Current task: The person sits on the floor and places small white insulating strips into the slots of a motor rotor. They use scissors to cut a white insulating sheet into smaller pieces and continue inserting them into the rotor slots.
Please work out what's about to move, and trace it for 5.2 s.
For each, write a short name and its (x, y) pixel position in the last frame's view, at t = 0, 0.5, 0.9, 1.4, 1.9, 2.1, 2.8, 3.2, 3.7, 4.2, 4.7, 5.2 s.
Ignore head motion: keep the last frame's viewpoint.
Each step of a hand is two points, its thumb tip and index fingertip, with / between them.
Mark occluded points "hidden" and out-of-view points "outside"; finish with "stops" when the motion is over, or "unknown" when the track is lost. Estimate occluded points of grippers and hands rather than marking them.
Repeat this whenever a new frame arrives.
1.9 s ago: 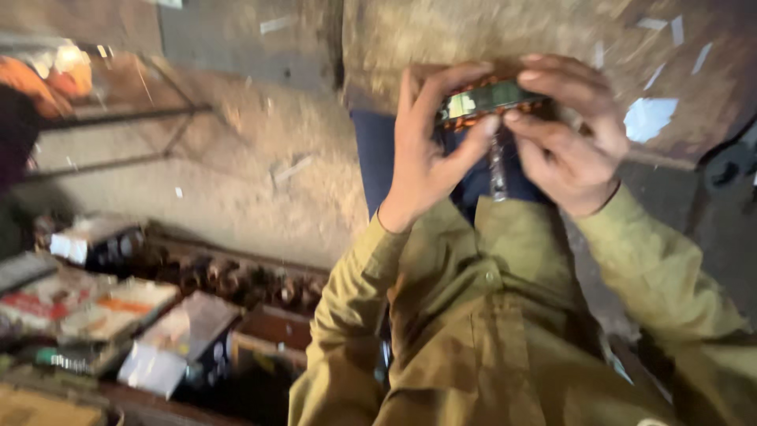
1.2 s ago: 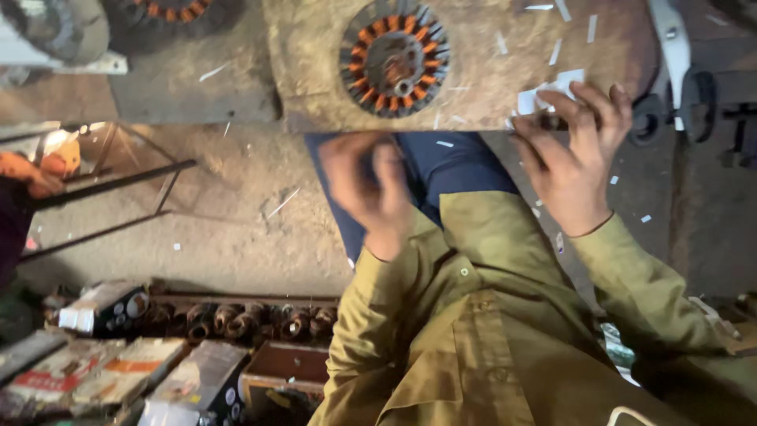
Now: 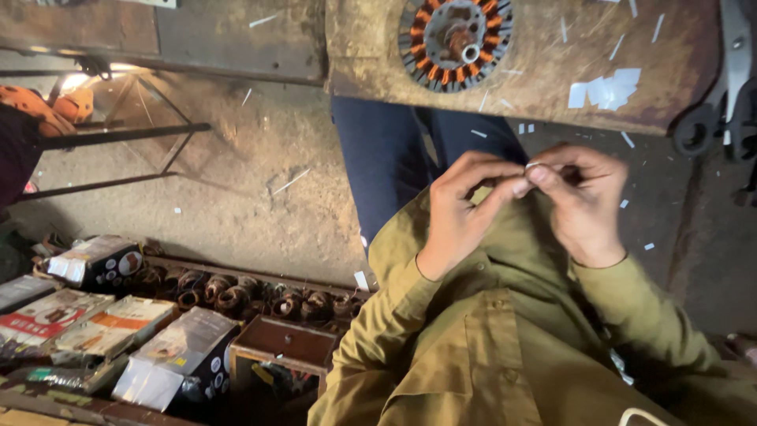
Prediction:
motor rotor with copper windings: (455, 35) (455, 35) (455, 35) (478, 92) (472, 102) (476, 102) (481, 101) (484, 100) (491, 96) (494, 99) (487, 134) (486, 134)
small white insulating strip: (533, 166) (514, 174) (597, 99) (519, 110) (495, 126) (497, 124) (502, 115) (503, 117) (505, 115) (507, 114) hidden hidden
left hand: (519, 183)/(515, 168) (518, 181)/(506, 173) (439, 28)/outside (481, 123)/(467, 84) (479, 130)/(464, 89) (484, 130)/(465, 89) (496, 126)/(472, 88) (496, 128)/(474, 88) (501, 124)/(479, 82) (504, 128)/(484, 84) (511, 178)/(486, 116) (506, 181)/(482, 128)
right hand: (531, 167)/(534, 165) (526, 176)/(525, 164) (597, 93)/(587, 88) (526, 106)/(537, 104) (503, 138)/(505, 126) (505, 127)/(510, 120) (509, 122)/(508, 117) (509, 122)/(507, 117) (511, 108)/(515, 102) (520, 118)/(539, 108) (499, 158)/(536, 115) (502, 166)/(535, 130)

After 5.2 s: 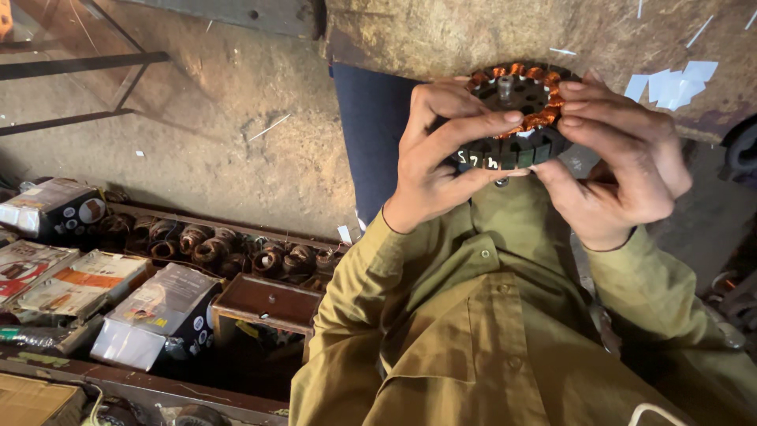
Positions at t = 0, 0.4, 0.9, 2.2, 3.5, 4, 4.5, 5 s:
motor rotor with copper windings: (509, 116) (523, 52) (549, 46) (510, 44) (546, 31) (546, 31) (536, 53) (529, 96)
small white insulating strip: hidden hidden hidden hidden (573, 148) (546, 158) (580, 69) (554, 125)
left hand: (524, 172)/(508, 112) (512, 139)/(486, 93) (514, 9)/outside (500, 57)/(480, 3) (555, 179)/(556, 152) (548, 163)/(537, 148) (518, 64)/(505, 26) (523, 124)/(507, 94)
right hand: (523, 157)/(568, 118) (522, 124)/(572, 79) (583, 91)/(638, 30) (653, 113)/(692, 99) (561, 148)/(568, 152) (554, 157)/(558, 151) (588, 64)/(610, 72) (558, 129)/(576, 131)

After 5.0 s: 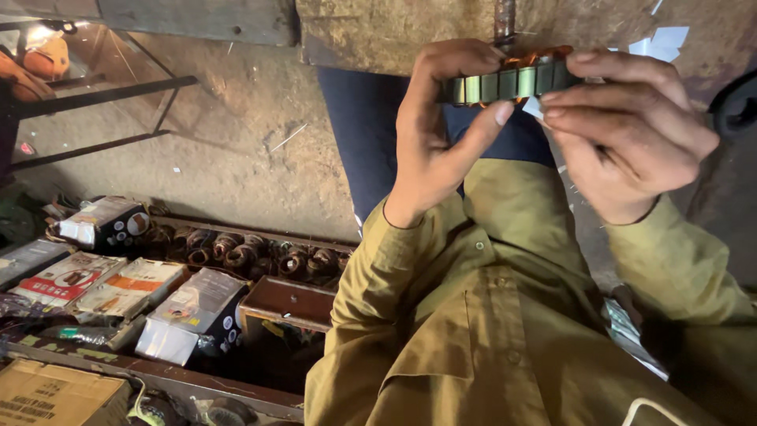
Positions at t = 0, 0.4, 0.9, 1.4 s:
motor rotor with copper windings: (509, 82) (516, 79) (536, 72) (541, 54)
small white insulating strip: (532, 108) (537, 99) (562, 86) (564, 62)
left hand: (504, 110)/(483, 81) (520, 107)/(491, 83) (542, 102)/(510, 80) (548, 85)/(517, 70)
right hand: (538, 112)/(552, 111) (548, 92)/(549, 102) (580, 80)/(569, 92) (597, 66)/(579, 73)

